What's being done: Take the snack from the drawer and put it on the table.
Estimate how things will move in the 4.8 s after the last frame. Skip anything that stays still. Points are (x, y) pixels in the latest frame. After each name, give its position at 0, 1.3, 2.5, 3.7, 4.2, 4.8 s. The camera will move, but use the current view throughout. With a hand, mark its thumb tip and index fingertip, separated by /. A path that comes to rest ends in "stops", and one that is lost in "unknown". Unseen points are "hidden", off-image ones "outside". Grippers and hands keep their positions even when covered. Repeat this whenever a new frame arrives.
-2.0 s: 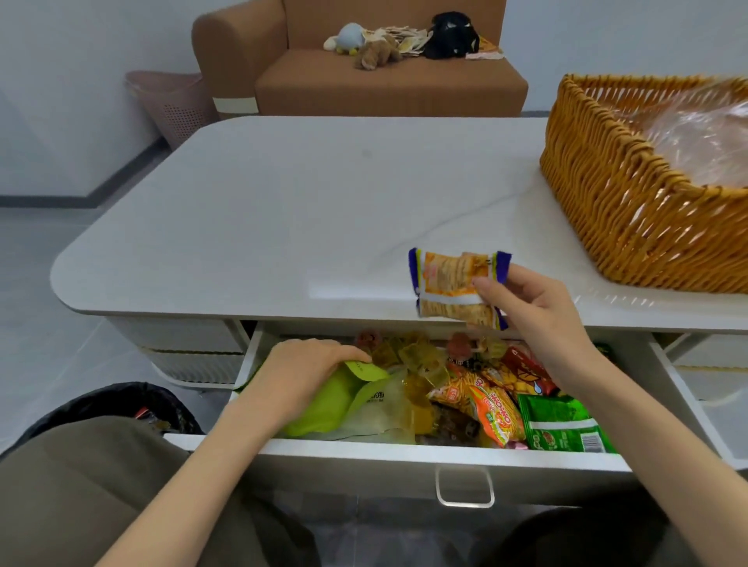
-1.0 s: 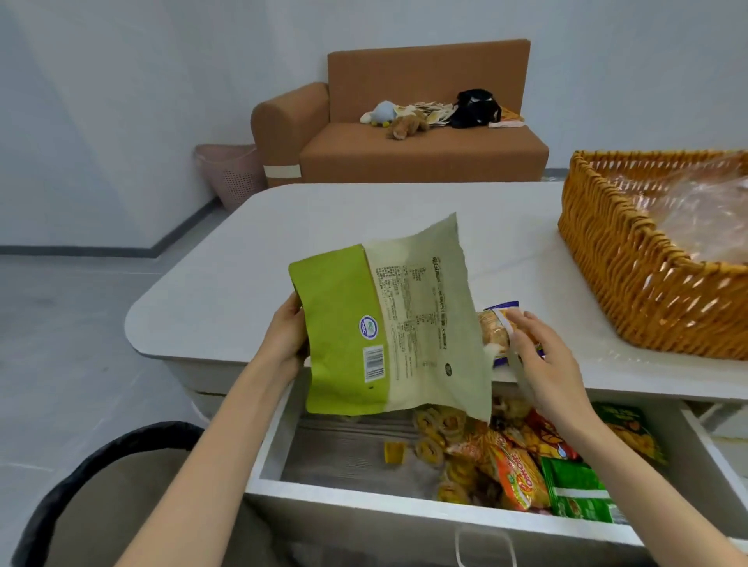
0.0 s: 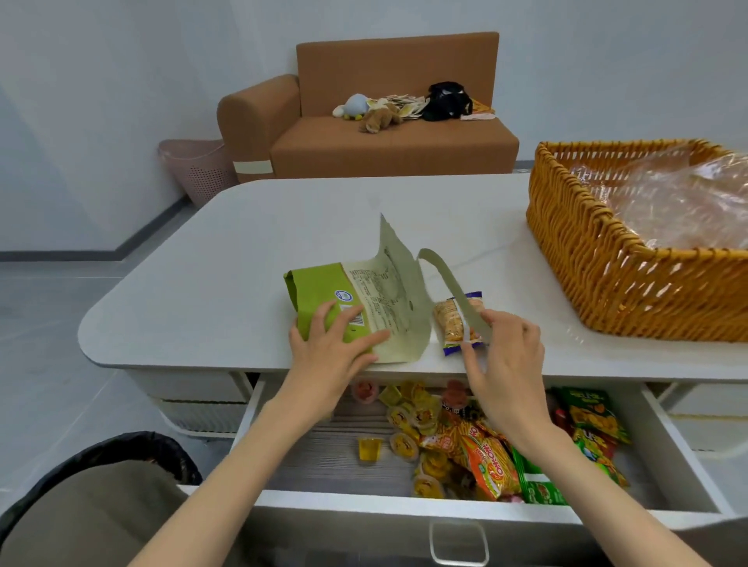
large green and cream snack pouch: (368, 304) (340, 230) stops
small blue-edged snack packet: (459, 321) (447, 266) stops
yellow jelly cup: (369, 449) (369, 449) (365, 484) (320, 324) (319, 322) (327, 286)
pair of yellow jelly cups: (403, 442) (403, 442) (406, 471) (364, 321) (343, 315) (363, 285)
left hand: (376, 350)/(385, 334) (372, 429)/(386, 406) (370, 498)/(373, 466) (321, 329)/(313, 294) (280, 346)/(285, 318) (301, 339)/(310, 316)
right hand: (464, 347)/(477, 315) (427, 441)/(417, 408) (404, 471)/(397, 447) (364, 316)/(369, 291) (323, 328)/(313, 308) (356, 304)/(343, 274)

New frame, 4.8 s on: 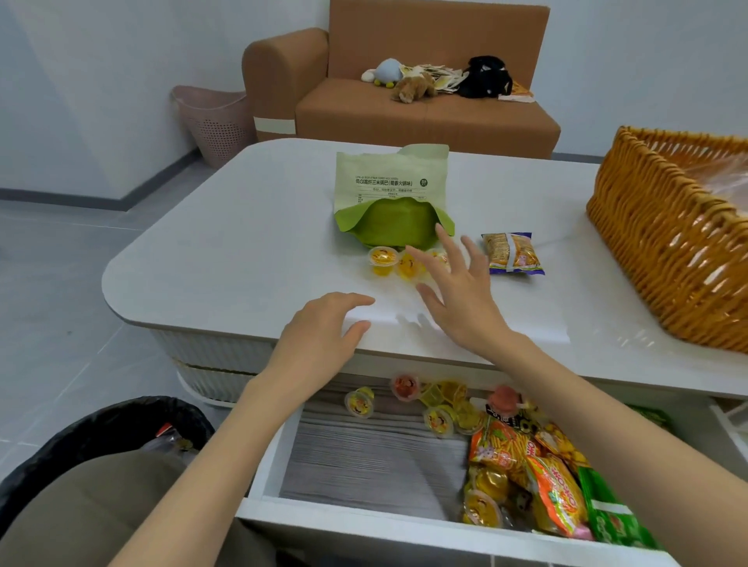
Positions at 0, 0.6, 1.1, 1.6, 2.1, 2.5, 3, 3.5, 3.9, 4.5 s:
orange snack packet: (497, 448) (497, 448) (513, 446) (464, 432) (374, 460) (373, 455) (377, 445) (397, 437) (447, 353) (471, 277)
orange snack packet: (556, 495) (556, 495) (566, 500) (568, 484) (503, 493) (504, 463) (526, 326) (484, 291) (506, 265) (515, 252)
left hand: (367, 316)/(374, 291) (479, 446)/(490, 407) (488, 457)/(517, 416) (453, 454)/(455, 408) (351, 468)/(377, 426) (348, 462)/(377, 421) (360, 458)/(375, 409) (386, 456)/(390, 415) (442, 396)/(439, 336) (477, 301)/(453, 258)
right hand: (420, 283)/(409, 248) (550, 494)/(527, 439) (560, 529)/(539, 452) (559, 513)/(537, 443) (495, 514)/(493, 491) (497, 487)/(484, 442) (497, 335)/(515, 306) (479, 287)/(487, 262) (507, 310)/(497, 288) (514, 299)/(508, 276)

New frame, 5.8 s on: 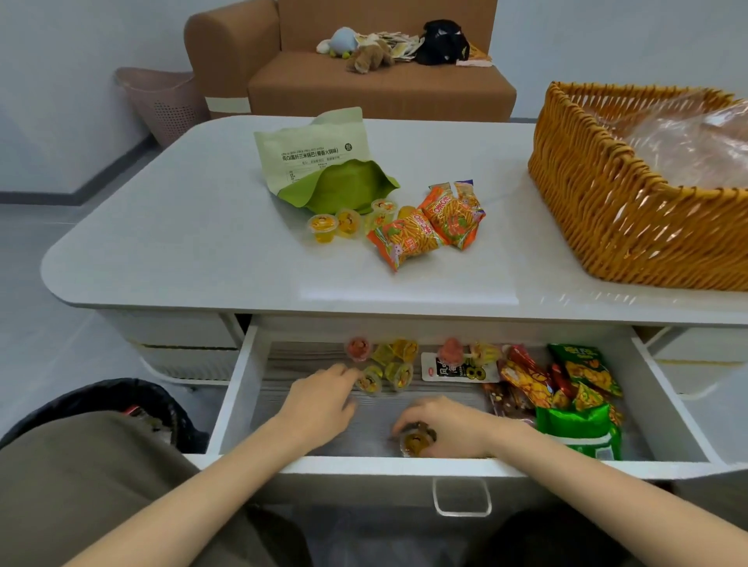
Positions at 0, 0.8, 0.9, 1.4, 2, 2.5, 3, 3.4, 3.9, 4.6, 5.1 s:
orange snack packet: (404, 238) (404, 238) (404, 238) (404, 238) (404, 238) (404, 238) (404, 238) (391, 219) (379, 236) stops
red snack packet: (525, 378) (525, 378) (525, 378) (519, 362) (513, 360) (503, 314) (476, 239) (469, 219) stops
orange-yellow jelly cup: (416, 440) (410, 426) (420, 415) (512, 357) hidden hidden hidden hidden (493, 239) stops
pale green jelly cup: (369, 380) (368, 382) (365, 382) (385, 359) (383, 367) (399, 307) (441, 261) (443, 240) (437, 237) stops
left hand: (360, 392)/(366, 363) (373, 398)/(377, 375) (374, 399)/(375, 378) (400, 355)/(411, 356) (403, 382)/(400, 354) (444, 311)/(411, 296) (454, 256)/(444, 246) (446, 226)/(440, 210) (440, 255)/(427, 211) (386, 356)/(401, 341) (372, 388)/(370, 351)
right hand: (418, 443)/(391, 429) (410, 412)/(405, 414) (413, 398)/(403, 411) (507, 371)/(520, 364) (513, 363)/(505, 337) (507, 297)/(503, 284) (471, 257)/(472, 239) (469, 240)/(475, 201) (475, 255)/(493, 207) (447, 349)/(447, 348) (386, 375)/(386, 333)

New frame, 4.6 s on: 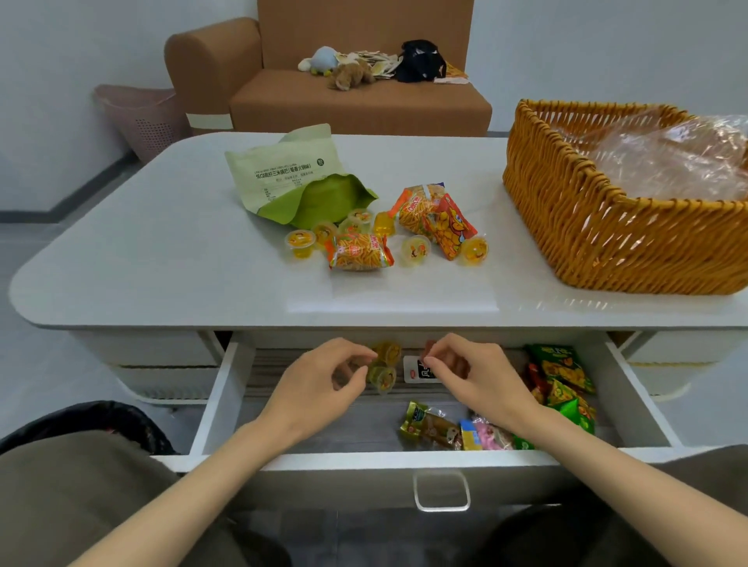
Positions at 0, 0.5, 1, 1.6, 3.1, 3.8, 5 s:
handful of yellow jelly cups: (385, 368) (383, 374) (396, 405) (481, 396) (489, 373) (486, 287) (457, 262)
gold-edged brown snack packet: (430, 427) (430, 427) (430, 427) (430, 427) (415, 449) (411, 266) (424, 257)
left hand: (366, 369)/(380, 354) (354, 402)/(352, 365) (351, 398)/(347, 356) (359, 388)/(371, 367) (398, 465)/(397, 443) (411, 297)/(395, 275) (431, 325)/(441, 305)
right hand: (426, 360)/(426, 360) (369, 389)/(368, 346) (390, 429)/(383, 393) (460, 421)/(469, 408) (461, 392)/(465, 386) (455, 292)/(456, 284) (486, 304)/(488, 306)

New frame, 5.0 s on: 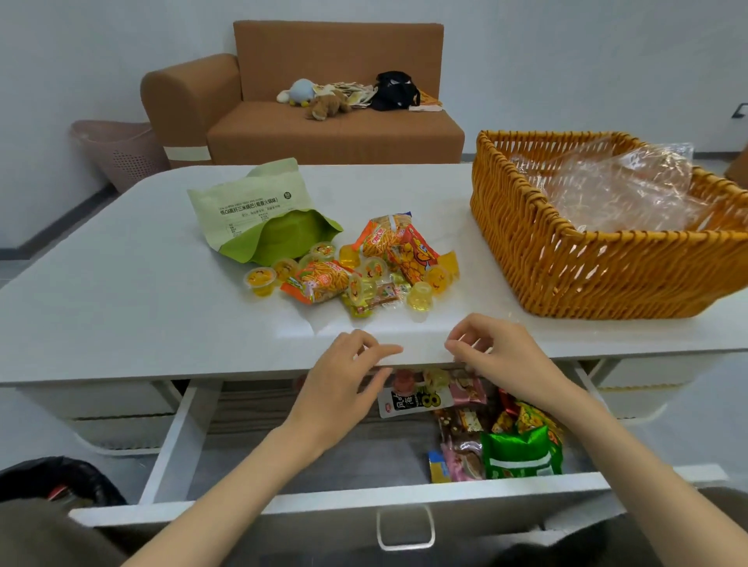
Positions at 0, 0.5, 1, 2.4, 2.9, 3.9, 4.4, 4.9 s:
bright green packet with white stripe: (520, 455) (515, 458) (474, 458) (371, 459) (350, 394) (375, 317) (383, 305) (381, 307)
flat white and black snack sachet: (415, 397) (415, 397) (415, 397) (414, 425) (414, 394) (439, 318) (436, 309) (440, 310)
pale yellow jelly cup: (436, 379) (436, 379) (436, 379) hidden hidden (482, 317) (478, 301) (475, 297)
left hand: (389, 366)/(400, 344) (385, 424)/(402, 395) (409, 469)/(410, 426) (374, 457)/(364, 446) (350, 393)/(350, 371) (399, 339)/(369, 287) (405, 319)/(374, 279) (448, 400)/(471, 383)
right hand: (445, 341)/(447, 343) (513, 471)/(493, 429) (468, 449)/(486, 448) (437, 430)/(420, 401) (427, 385)/(429, 385) (479, 326)/(476, 301) (463, 328)/(459, 309) (498, 412)/(495, 402)

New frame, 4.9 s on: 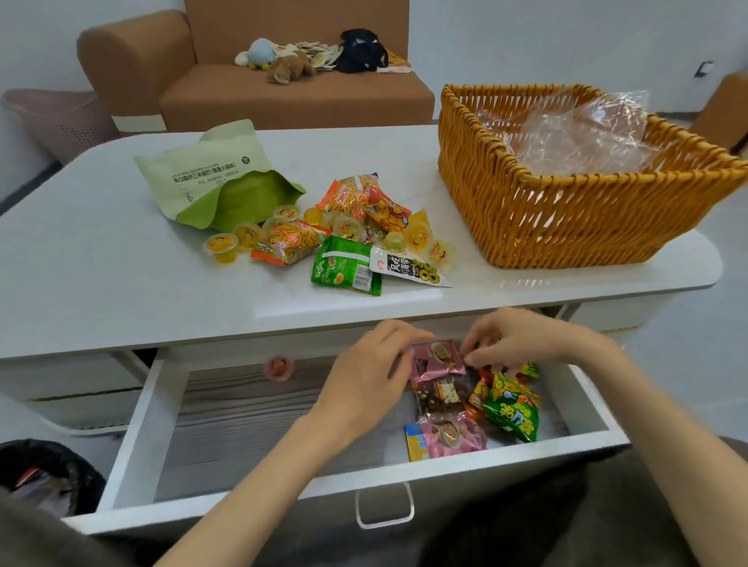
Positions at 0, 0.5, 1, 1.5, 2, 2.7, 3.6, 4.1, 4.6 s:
small yellow and blue packet: (415, 442) (415, 442) (415, 442) (415, 449) (387, 436) (349, 411) (213, 287) (224, 277) (209, 268)
bunch of dark green and clear snack packets: (510, 406) (506, 406) (464, 395) (458, 402) (450, 417) (414, 400) (355, 232) (331, 231) (299, 220)
left hand: (413, 349)/(434, 331) (437, 451)/(437, 388) (427, 448)/(406, 396) (415, 444)/(400, 407) (382, 416)/(398, 390) (346, 393)/(365, 373) (191, 288)/(196, 270) (224, 292)/(242, 278) (237, 289)/(249, 261)
right hand: (463, 358)/(460, 351) (502, 425)/(487, 376) (451, 399)/(451, 368) (441, 408)/(457, 357) (431, 407)/(468, 366) (411, 398)/(413, 359) (367, 214)/(372, 230) (335, 249)/(343, 205) (312, 230)/(316, 189)

